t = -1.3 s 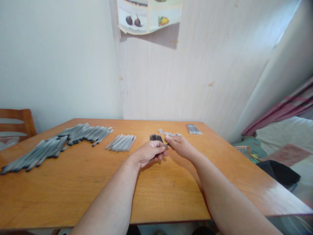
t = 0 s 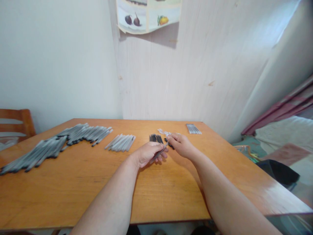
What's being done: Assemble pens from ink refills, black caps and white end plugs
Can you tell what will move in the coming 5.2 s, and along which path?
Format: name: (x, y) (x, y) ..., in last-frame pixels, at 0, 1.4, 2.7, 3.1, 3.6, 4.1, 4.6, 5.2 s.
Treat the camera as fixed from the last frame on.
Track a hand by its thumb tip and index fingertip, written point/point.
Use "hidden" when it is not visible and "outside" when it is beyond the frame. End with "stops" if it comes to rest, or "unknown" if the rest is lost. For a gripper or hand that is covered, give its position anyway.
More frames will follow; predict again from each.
translucent pen with black refill: (159, 152) (160, 148) (152, 143) (152, 142) (152, 143) (145, 137) (141, 134) (146, 136)
small black pen cap: hidden hidden (156, 130) (156, 131) (156, 131) (139, 125) (131, 127) (135, 127)
small whitish end plug: hidden hidden hidden (178, 139) (178, 139) (169, 138) (159, 146) (158, 145)
left hand: (165, 145)/(167, 152) (167, 148)/(166, 151) (156, 138)/(156, 141) (156, 139)/(156, 141) (156, 139)/(156, 141) (146, 132)/(144, 133) (142, 130)/(141, 132) (145, 131)/(144, 133)
right hand: (168, 138)/(172, 145) (168, 137)/(173, 144) (181, 139)/(180, 138) (178, 141)/(178, 141) (179, 141)/(178, 142) (168, 138)/(171, 144) (159, 146)/(161, 151) (158, 145)/(160, 150)

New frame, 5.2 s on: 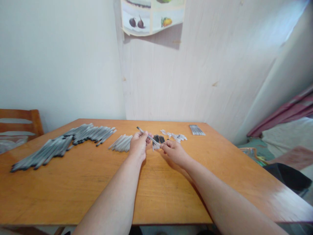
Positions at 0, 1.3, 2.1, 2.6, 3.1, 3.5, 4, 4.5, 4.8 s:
translucent pen with black refill: (149, 136) (150, 138) (150, 137) (151, 135) (153, 133) (159, 133) (154, 135) (155, 135) (158, 134)
small black pen cap: (138, 128) (138, 131) (138, 130) (140, 128) (146, 122) (161, 123) (149, 123) (147, 124) (150, 123)
left hand: (148, 132)/(147, 133) (149, 133)/(149, 135) (149, 133)/(148, 134) (155, 135)/(154, 134) (158, 135)/(158, 134) (163, 139)/(164, 136) (159, 136)/(159, 136) (157, 136)/(157, 134) (159, 136)/(158, 135)
right hand: (161, 146)/(162, 150) (162, 145)/(162, 150) (161, 145)/(161, 149) (161, 143)/(162, 149) (161, 144)/(163, 150) (169, 138)/(169, 143) (166, 142)/(167, 146) (162, 144)/(164, 150) (166, 141)/(167, 147)

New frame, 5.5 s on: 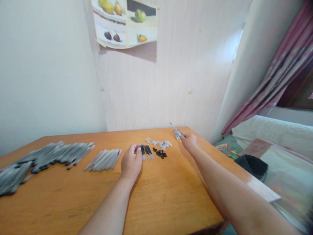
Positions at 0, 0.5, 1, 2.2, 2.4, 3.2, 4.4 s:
translucent pen with black refill: (178, 131) (186, 133) stops
right hand: (181, 137)/(182, 141) (191, 137)/(192, 140) (190, 137)/(191, 140) (190, 136)/(189, 138) (191, 137)/(189, 138) (189, 138)/(187, 137) (191, 138)/(190, 136)

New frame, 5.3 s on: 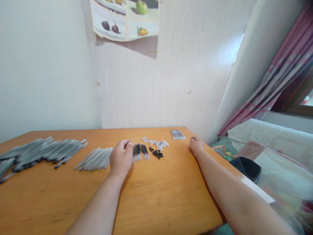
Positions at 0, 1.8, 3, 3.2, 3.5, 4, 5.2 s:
empty translucent pen barrel: hidden hidden hidden hidden hidden (111, 145) (120, 144)
left hand: (130, 143)/(131, 143) (110, 149)/(110, 148) (102, 158)/(101, 154) (102, 158)/(101, 154) (103, 156)/(101, 154) (107, 150)/(107, 150) (124, 149)/(125, 143)
right hand: (191, 141)/(189, 141) (158, 150)/(157, 152) (157, 150)/(156, 152) (157, 151)/(156, 153) (157, 151)/(156, 153) (154, 153)/(153, 154) (147, 156)/(148, 158)

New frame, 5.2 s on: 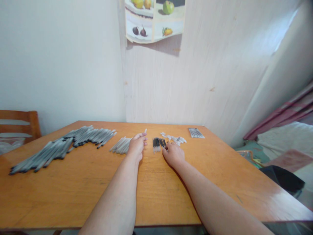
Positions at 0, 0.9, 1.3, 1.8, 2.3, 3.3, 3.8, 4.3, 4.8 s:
empty translucent pen barrel: (143, 135) (163, 141) (173, 140) (175, 133) (173, 132) (157, 134) (154, 139) (157, 138) (149, 139)
left hand: (146, 139)/(147, 135) (165, 144)/(166, 141) (168, 143)/(169, 145) (170, 143)/(170, 145) (167, 142)/(167, 144) (163, 137)/(161, 139) (149, 129)/(149, 133) (159, 135)/(159, 138) (150, 133)/(149, 139)
right hand: (165, 149)/(166, 151) (171, 134)/(165, 141) (185, 128)/(177, 132) (170, 134)/(166, 138) (169, 135)/(165, 139) (161, 143)/(161, 148) (160, 145)/(159, 151) (164, 143)/(162, 152) (171, 142)/(170, 147)

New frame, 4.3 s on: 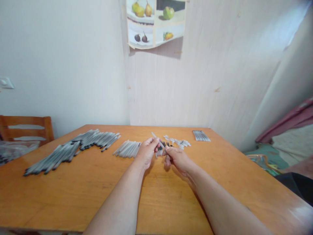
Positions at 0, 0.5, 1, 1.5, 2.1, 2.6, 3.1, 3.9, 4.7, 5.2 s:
empty translucent pen barrel: (159, 142) (151, 142) (151, 143) (151, 143) (151, 143) (154, 144) (155, 143) (158, 149) (165, 151) (166, 152)
black ink refill: hidden hidden (168, 147) (168, 147) (169, 147) (164, 151) (163, 145) (176, 140) (181, 140) (180, 142)
left hand: (160, 139)/(161, 142) (152, 137)/(152, 142) (151, 137)/(151, 142) (151, 137)/(151, 142) (151, 138)/(151, 143) (154, 138)/(155, 142) (153, 139)/(154, 141) (159, 142)/(161, 144) (169, 153)/(171, 153) (170, 154)/(172, 155)
right hand: (166, 147)/(164, 156) (174, 146)/(173, 150) (168, 152)/(169, 154) (169, 153)/(170, 155) (170, 152)/(171, 155) (163, 154)/(165, 157) (164, 150)/(160, 147) (185, 137)/(186, 137) (191, 135)/(192, 134) (188, 136)/(188, 134)

